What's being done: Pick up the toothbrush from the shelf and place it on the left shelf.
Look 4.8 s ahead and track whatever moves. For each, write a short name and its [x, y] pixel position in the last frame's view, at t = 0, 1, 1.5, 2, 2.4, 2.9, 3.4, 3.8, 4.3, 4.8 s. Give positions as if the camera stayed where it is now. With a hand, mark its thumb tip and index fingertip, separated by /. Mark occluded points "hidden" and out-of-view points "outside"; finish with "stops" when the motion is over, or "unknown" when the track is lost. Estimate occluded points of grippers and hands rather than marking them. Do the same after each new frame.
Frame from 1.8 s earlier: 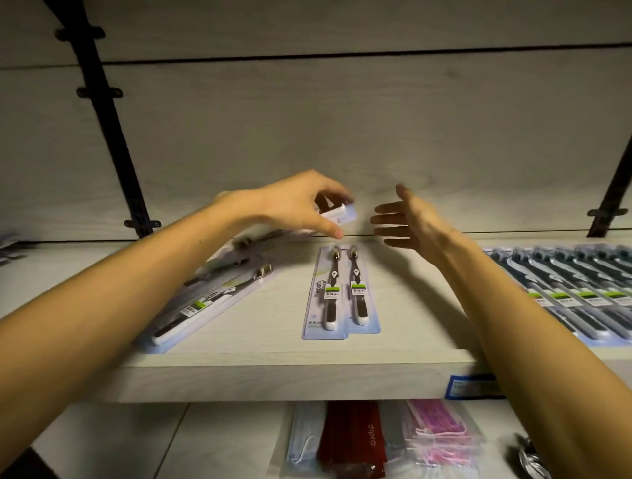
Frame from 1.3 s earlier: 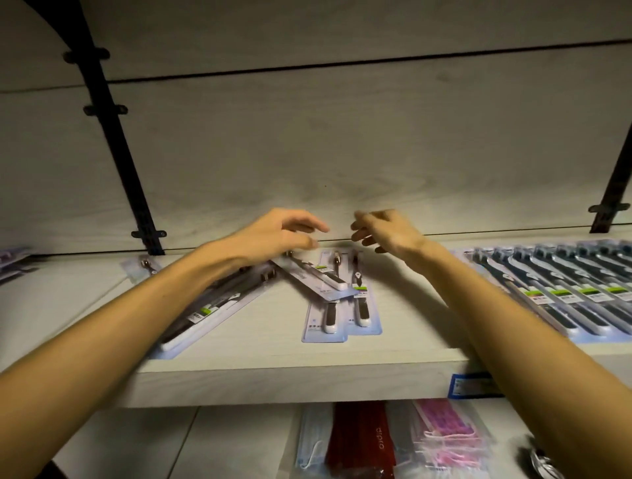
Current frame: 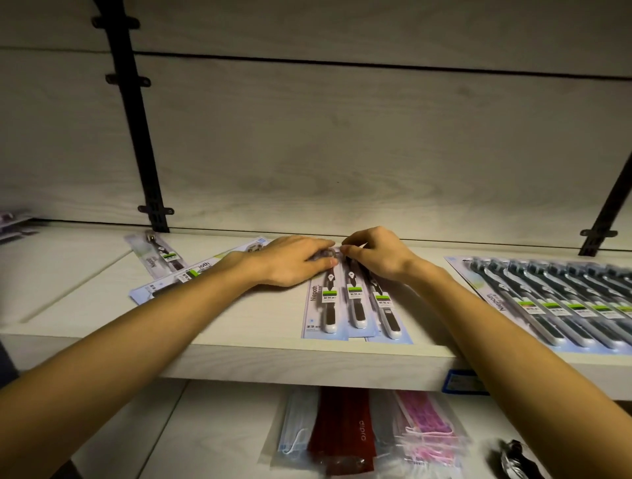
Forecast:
brown toothbrush pack: [384, 302] [384, 302] [384, 302] [408, 304] [408, 307] [414, 313] [415, 319] stops
brown toothbrush pack: [355, 293] [358, 293] [358, 293] [372, 292] [379, 293] [384, 297] [386, 303] stops
brown toothbrush pack: [327, 296] [329, 292] [329, 292] [347, 293] [353, 295] [357, 295] stops
brown toothbrush pack: hidden [249, 285] [290, 286] [319, 292] [324, 296] [330, 295] stops
brown toothbrush pack: [197, 272] [197, 272] [197, 272] [197, 272] [197, 272] [200, 276] [202, 279] [266, 286] [304, 290] [306, 287]
left hand: [337, 258]/[334, 252] [295, 261]/[306, 252] [311, 239]/[302, 233] [332, 250]/[314, 250] [349, 264]/[325, 258] [351, 262]/[323, 249] [265, 246]/[269, 243] [310, 251]/[305, 246] [305, 236]/[305, 238] [258, 251]/[228, 255]
right hand: [342, 246]/[342, 250] [326, 252]/[330, 254] [335, 250]/[337, 252] [338, 243]/[334, 254] [345, 235]/[342, 251] [347, 242]/[351, 257] [323, 252]/[328, 256] [322, 259]/[327, 252] [330, 244]/[331, 251] [315, 251]/[323, 243]

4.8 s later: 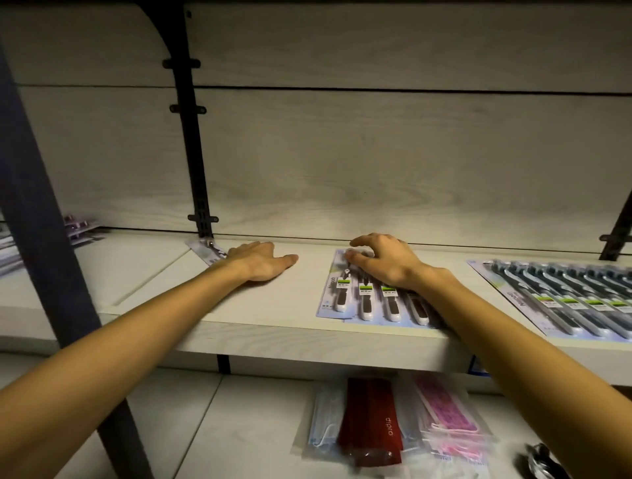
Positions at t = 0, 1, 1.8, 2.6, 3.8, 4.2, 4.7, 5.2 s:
brown toothbrush pack: [440, 313] [440, 313] [440, 313] [424, 276] [477, 279] [489, 291] stops
brown toothbrush pack: [416, 304] [416, 304] [416, 304] [407, 275] [458, 278] [468, 289] stops
brown toothbrush pack: [390, 294] [390, 294] [390, 294] [390, 287] [441, 291] [447, 292] stops
brown toothbrush pack: [365, 291] [365, 291] [365, 291] [371, 276] [421, 275] [426, 284] stops
brown toothbrush pack: [341, 285] [341, 285] [341, 285] [354, 268] [402, 273] [402, 283] stops
brown toothbrush pack: [212, 253] [297, 287] [311, 288] [339, 267] [383, 272] [376, 284] stops
left hand: [296, 254]/[267, 258] [315, 252]/[312, 243] [342, 247]/[342, 247] [384, 283]/[361, 284] [440, 306]/[423, 279] [453, 312]/[434, 277] [366, 407]/[364, 325] outside
right hand: [348, 253]/[353, 247] [357, 253]/[359, 250] [388, 240]/[385, 233] [395, 292]/[407, 273] [448, 299]/[454, 281] [460, 305]/[456, 286] [397, 341]/[410, 305] outside

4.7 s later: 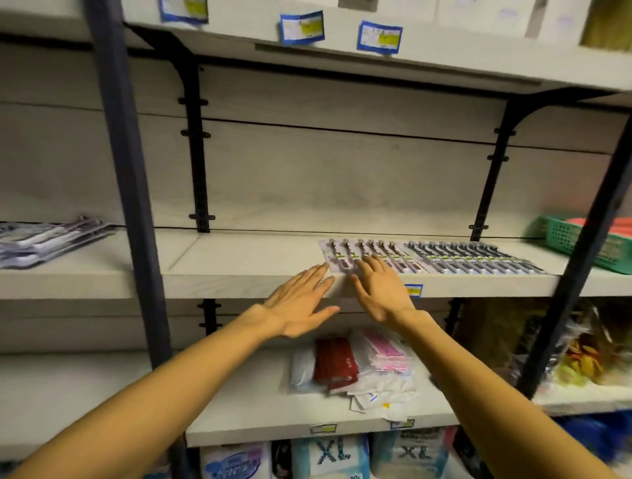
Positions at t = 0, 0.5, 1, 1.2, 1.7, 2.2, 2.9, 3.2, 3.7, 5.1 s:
purple toothbrush pack: hidden hidden hidden hidden [69, 246] [69, 246] [66, 242] [51, 235] [22, 230] [22, 230]
purple toothbrush pack: hidden hidden hidden hidden outside outside [36, 232] [39, 232] [49, 238] [49, 238]
purple toothbrush pack: hidden hidden hidden hidden [14, 250] [14, 250] [25, 238] [46, 240] stops
purple toothbrush pack: hidden hidden hidden hidden [48, 246] [82, 253] [75, 260] [75, 260] [98, 259] [104, 262]
left hand: [338, 305]/[334, 269] [63, 325]/[74, 300] outside outside [65, 215]/[51, 231] [100, 227]/[99, 231] [111, 229]/[114, 228] [123, 231]/[128, 230] [121, 227]/[115, 235] [93, 230]/[100, 227]
right hand: [352, 275]/[357, 259] [107, 319]/[106, 301] [31, 241]/[38, 227] [47, 224]/[62, 213] [79, 218]/[109, 216] [108, 230]/[119, 227] [128, 232]/[136, 234] [135, 227]/[139, 236] [142, 215]/[145, 226] [102, 233]/[116, 235]

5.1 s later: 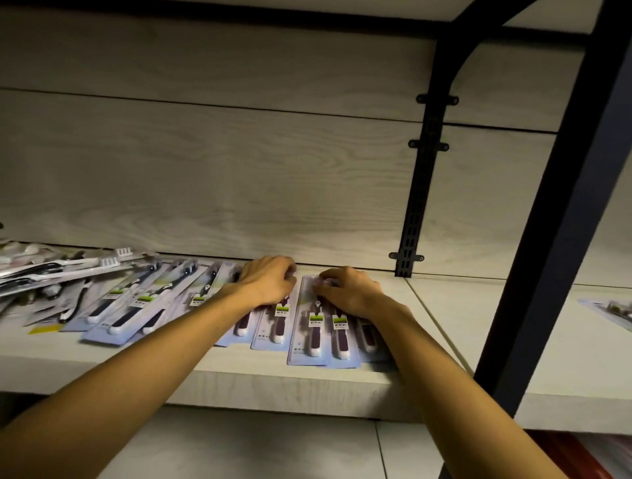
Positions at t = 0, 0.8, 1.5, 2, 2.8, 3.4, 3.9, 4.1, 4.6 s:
purple toothbrush pack: [387, 351] hidden hidden hidden [415, 310] [513, 356] [568, 350] stops
purple toothbrush pack: [366, 331] [366, 331] [366, 331] [366, 331] [396, 308] [476, 335] [541, 346] stops
purple toothbrush pack: [341, 324] [341, 324] [341, 324] [341, 324] [377, 306] [454, 334] [520, 347] [517, 342] [517, 342]
purple toothbrush pack: [313, 322] [321, 322] [321, 322] [321, 322] [352, 316] [419, 308] [457, 328] [476, 337] [536, 368]
purple toothbrush pack: [278, 316] [293, 325] [293, 322] [293, 322] [331, 306] [392, 300] hidden hidden hidden
purple toothbrush pack: [243, 321] [243, 321] [257, 314] [265, 321] [317, 294] [369, 303] [416, 302] [425, 315] [425, 315]
left hand: [294, 275]/[294, 268] [306, 268]/[304, 261] [272, 270]/[280, 261] [295, 272]/[297, 257] [337, 307]/[328, 313] [346, 277]/[338, 271] [329, 339]/[324, 324] [324, 364]/[316, 340] [469, 464]/[471, 417]
right hand: [312, 282]/[316, 280] [323, 277]/[319, 279] [322, 280]/[321, 280] [331, 270]/[330, 270] [350, 328]/[362, 338] [351, 335]/[357, 343] [382, 329]/[420, 323] [373, 355]/[398, 319] [606, 475]/[569, 429]

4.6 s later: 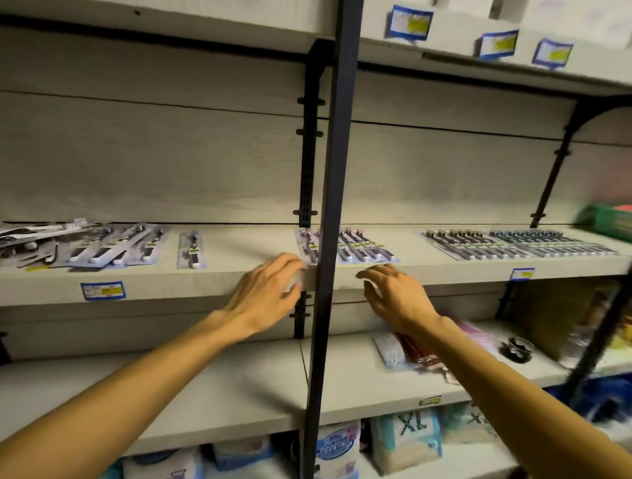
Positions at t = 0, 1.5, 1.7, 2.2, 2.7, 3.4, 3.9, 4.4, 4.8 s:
purple toothbrush pack: [376, 246] [408, 246] [406, 250] [412, 253] [411, 254] [435, 264] [430, 254] [424, 243] [419, 234]
purple toothbrush pack: [364, 246] [396, 245] [393, 248] [398, 248] [399, 250] [417, 254] [419, 253] [411, 238] [410, 235]
purple toothbrush pack: [353, 246] [380, 248] [378, 251] [384, 252] [386, 254] [399, 255] [405, 250] [399, 248] [400, 246]
purple toothbrush pack: [342, 247] [360, 254] [359, 256] [365, 258] [367, 256] [381, 259] [384, 253] [384, 250] [388, 247]
purple toothbrush pack: hidden [344, 257] [343, 260] [346, 262] [347, 262] [365, 260] [368, 257] [371, 255] [374, 235]
purple toothbrush pack: [309, 246] [309, 246] [309, 246] [309, 246] [309, 246] [309, 246] [355, 260] [363, 258] [367, 234]
left hand: [300, 283]/[305, 267] [390, 229]/[370, 222] [393, 231]/[371, 224] [394, 232]/[375, 224] [401, 230]/[386, 223] [395, 230]/[393, 224] [386, 234]/[368, 225] [385, 220]/[380, 219] [394, 240]/[382, 239]
right hand: [364, 285]/[357, 273] [411, 234]/[406, 225] [401, 233]/[399, 227] [400, 236]/[398, 237] [401, 228]/[399, 223] [403, 229]/[402, 234] [406, 237]/[403, 242] [409, 239]/[404, 241] [408, 245]/[399, 239]

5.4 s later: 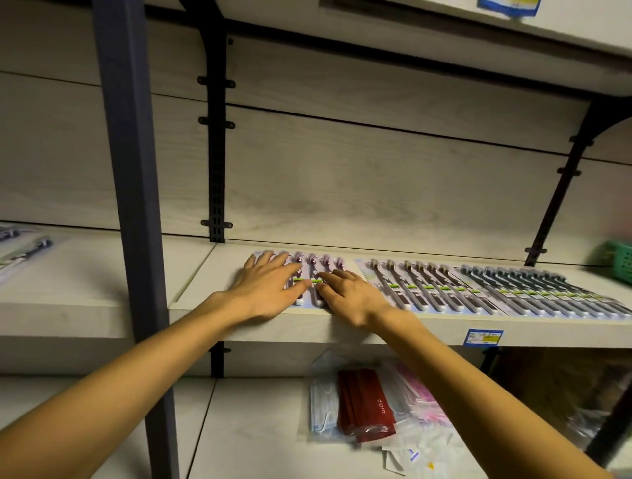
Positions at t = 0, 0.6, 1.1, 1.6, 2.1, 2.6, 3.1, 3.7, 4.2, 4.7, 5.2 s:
purple toothbrush pack: [341, 268] [355, 280] [355, 280] [355, 280] hidden hidden hidden hidden hidden hidden hidden
purple toothbrush pack: [327, 267] [339, 279] [339, 279] [339, 279] hidden hidden hidden hidden hidden hidden hidden
navy toothbrush pack: [22, 257] [22, 257] [22, 257] [22, 257] [22, 257] [22, 257] [50, 268] [68, 273] [69, 276] [75, 277] [76, 281]
navy toothbrush pack: hidden hidden hidden hidden hidden hidden outside [22, 264] [49, 272] [57, 272] [59, 272]
navy toothbrush pack: hidden hidden hidden outside outside outside outside outside outside [10, 270] [33, 272]
left hand: [308, 280]/[301, 262] [316, 299]/[307, 268] [322, 355]/[306, 296] [153, 384]/[172, 325] outside outside outside/[2, 220] [48, 227]/[53, 217] [24, 237]/[36, 227] [40, 227]/[53, 216] outside/[10, 227]
right hand: [320, 286]/[319, 277] [328, 294]/[327, 281] [341, 344]/[353, 296] [227, 378]/[220, 341] outside outside [56, 242]/[57, 234] [78, 235]/[81, 230] [44, 238]/[63, 227] [55, 233]/[65, 235] [25, 235]/[46, 232]

